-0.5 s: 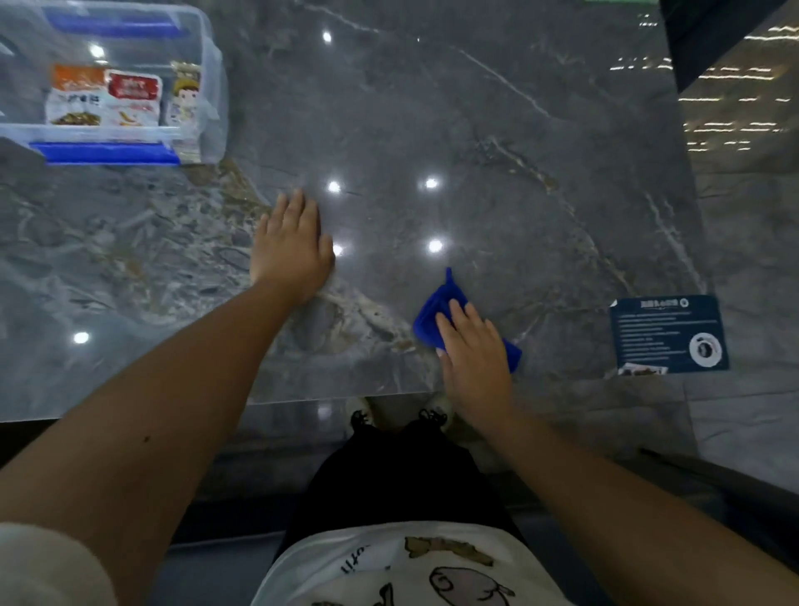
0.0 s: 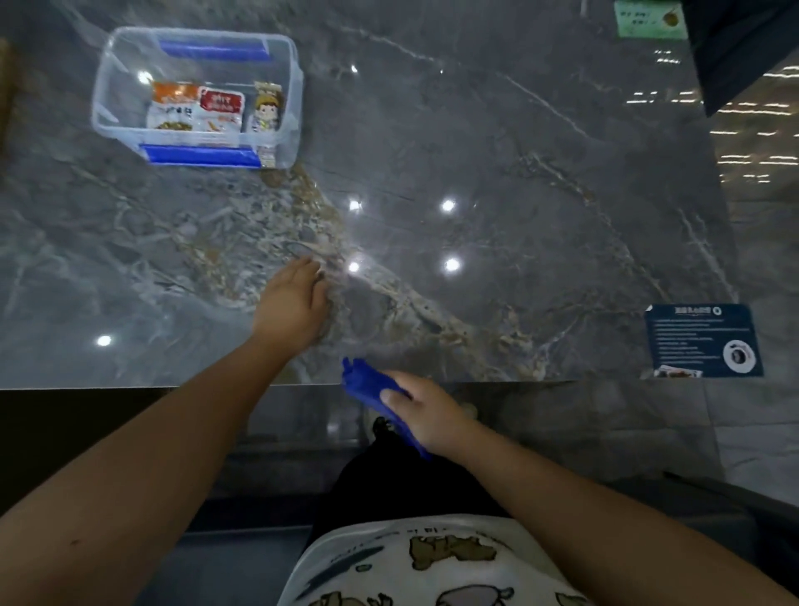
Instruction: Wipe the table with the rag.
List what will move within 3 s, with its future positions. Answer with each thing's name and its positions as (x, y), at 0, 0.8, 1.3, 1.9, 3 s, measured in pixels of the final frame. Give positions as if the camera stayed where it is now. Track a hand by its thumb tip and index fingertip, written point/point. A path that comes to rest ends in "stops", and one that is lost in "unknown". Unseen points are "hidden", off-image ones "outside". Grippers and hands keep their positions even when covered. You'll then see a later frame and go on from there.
blue rag: (385, 399) (529, 407) (635, 376) (655, 238) (650, 289)
left hand: (319, 283)/(315, 265) (514, 362)/(519, 370) (616, 365)/(605, 350) (618, 249)/(619, 239) (620, 310)/(594, 274)
right hand: (383, 394)/(369, 381) (540, 426)/(526, 393) (678, 384)/(656, 359) (700, 250)/(701, 244) (693, 325)/(686, 303)

